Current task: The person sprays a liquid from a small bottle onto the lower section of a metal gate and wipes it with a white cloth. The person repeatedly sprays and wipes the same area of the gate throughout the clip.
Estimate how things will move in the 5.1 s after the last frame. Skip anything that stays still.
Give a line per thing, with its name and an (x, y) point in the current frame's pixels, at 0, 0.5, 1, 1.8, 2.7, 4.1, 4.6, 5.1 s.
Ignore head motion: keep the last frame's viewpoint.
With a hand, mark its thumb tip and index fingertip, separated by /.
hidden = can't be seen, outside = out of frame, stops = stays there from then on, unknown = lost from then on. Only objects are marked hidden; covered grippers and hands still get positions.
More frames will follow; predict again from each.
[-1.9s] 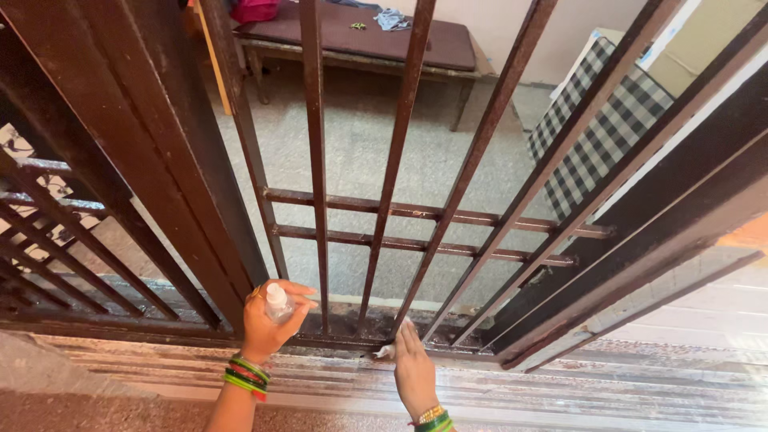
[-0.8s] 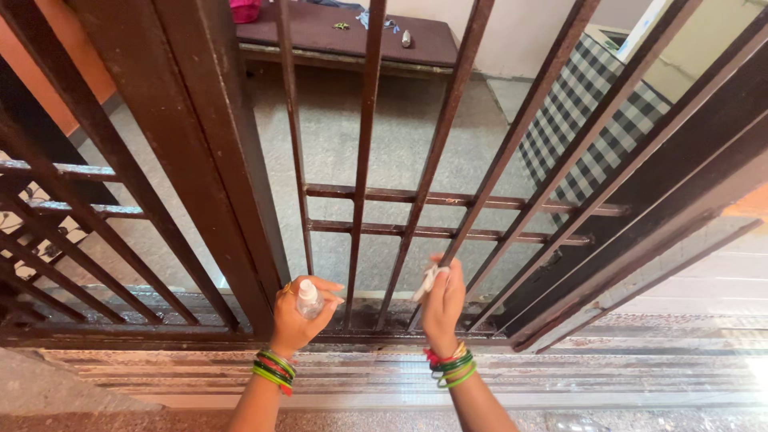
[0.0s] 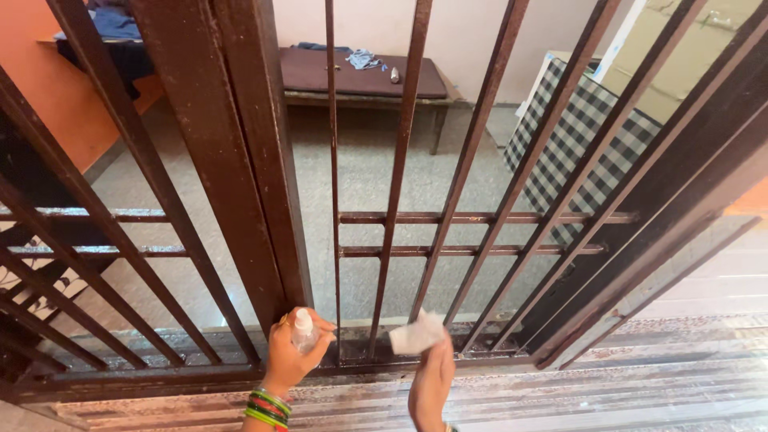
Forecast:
white cloth: (416, 335) (412, 310) (404, 357) (375, 299) (437, 280) (465, 285) (498, 345) (509, 289)
right hand: (443, 343)/(434, 321) (414, 305)/(407, 300) (410, 362)/(404, 345) (377, 297)/(377, 294) (447, 288)/(440, 275) (459, 287)/(449, 291) (509, 350)/(502, 331) (498, 287)/(484, 283)

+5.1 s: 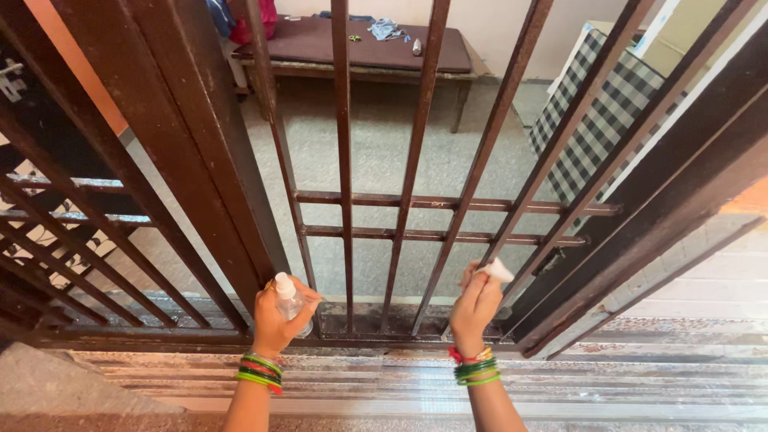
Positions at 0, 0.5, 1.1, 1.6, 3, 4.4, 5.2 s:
white cloth: (494, 272) (464, 332) (547, 265) (500, 311) (510, 302) (475, 312) (473, 281)
right hand: (482, 270)/(470, 266) (463, 337)/(459, 322) (531, 264)/(517, 264) (492, 312)/(483, 315) (526, 293)/(522, 288) (470, 320)/(471, 313) (464, 260)/(458, 260)

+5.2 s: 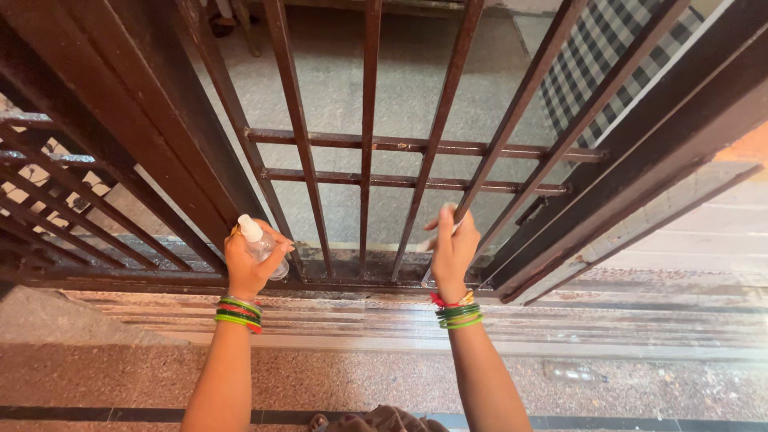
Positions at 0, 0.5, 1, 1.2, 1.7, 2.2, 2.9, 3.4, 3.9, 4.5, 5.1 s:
white cloth: (454, 230) (430, 279) (414, 242) (425, 216) (405, 222) (408, 284) (364, 218) (351, 278) (310, 191) (348, 304) (472, 267)
right hand: (445, 209)/(439, 209) (421, 279)/(426, 271) (422, 234)/(422, 217) (427, 220)/(434, 194) (413, 229)/(406, 224) (405, 294)/(404, 285) (359, 222)/(363, 216) (355, 282)/(358, 278) (310, 199)/(315, 204) (356, 313)/(360, 308) (460, 289)/(463, 279)

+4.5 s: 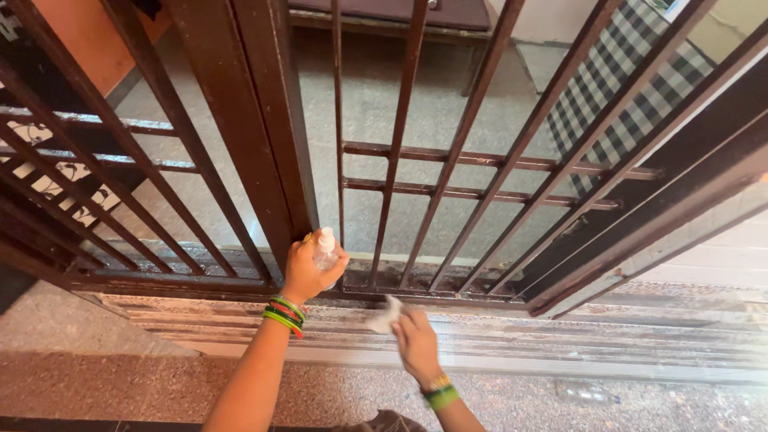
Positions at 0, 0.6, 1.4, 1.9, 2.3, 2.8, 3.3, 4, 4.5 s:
small clear spray bottle: (325, 252) (321, 255) (308, 237) (300, 231) stops
white cloth: (385, 316) (505, 282) (497, 283) (496, 296) (476, 302) (461, 278) (461, 280) (447, 291) (436, 283)
left hand: (345, 256)/(336, 248) (342, 256)/(334, 251) (331, 242)/(320, 232) (320, 233)/(310, 222) (323, 234)/(312, 226) (322, 233)/(312, 229) (320, 232)/(309, 220) stops
right hand: (394, 325)/(398, 320) (494, 303)/(497, 293) (488, 302)/(491, 279) (488, 318)/(492, 293) (493, 309)/(494, 286) (463, 301)/(458, 275) (464, 307)/(461, 280) (453, 323)/(445, 295) (433, 304)/(431, 278)

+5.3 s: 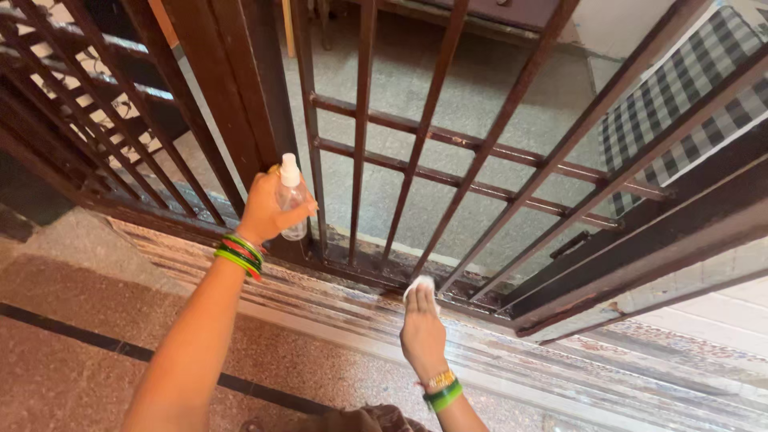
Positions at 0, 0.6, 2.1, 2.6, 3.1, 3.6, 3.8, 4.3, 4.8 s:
small clear spray bottle: (292, 197) (302, 197) (317, 199) (316, 199) (316, 198) (319, 199) (318, 199) (302, 200) (293, 204)
white cloth: (421, 289) (399, 269) (354, 274) (341, 257) (348, 312) (450, 300) (371, 264) (418, 263) (440, 274)
left hand: (314, 202)/(302, 190) (321, 204)/(313, 189) (330, 214)/(323, 188) (330, 215)/(321, 182) (330, 214)/(324, 183) (332, 217)/(324, 182) (330, 216)/(325, 183) (320, 212)/(311, 184) (314, 215)/(302, 188)
right hand: (416, 311)/(417, 281) (392, 288)/(395, 262) (357, 290)/(353, 265) (337, 278)/(339, 251) (356, 310)/(350, 300) (429, 306)/(440, 290) (361, 286)/(364, 266) (394, 300)/(406, 279) (401, 294)/(429, 278)

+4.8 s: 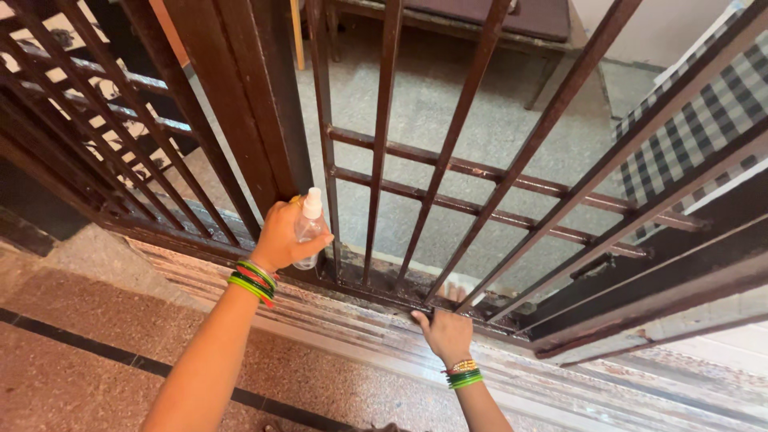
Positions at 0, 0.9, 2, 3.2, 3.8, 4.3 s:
small clear spray bottle: (308, 227) (316, 223) (308, 223) (300, 223) (286, 219) (284, 216)
white cloth: (452, 292) (433, 280) (374, 282) (497, 366) (499, 331) (490, 350)
left hand: (329, 237)/(318, 211) (334, 234)/(327, 205) (328, 232)/(322, 221) (321, 229)/(313, 224) (307, 222)/(298, 213) (303, 218)/(296, 207)
right hand: (414, 312)/(442, 296) (385, 304)/(408, 295) (356, 313)/(380, 289) (513, 371)/(522, 368) (497, 335)/(505, 318) (503, 361)/(506, 348)

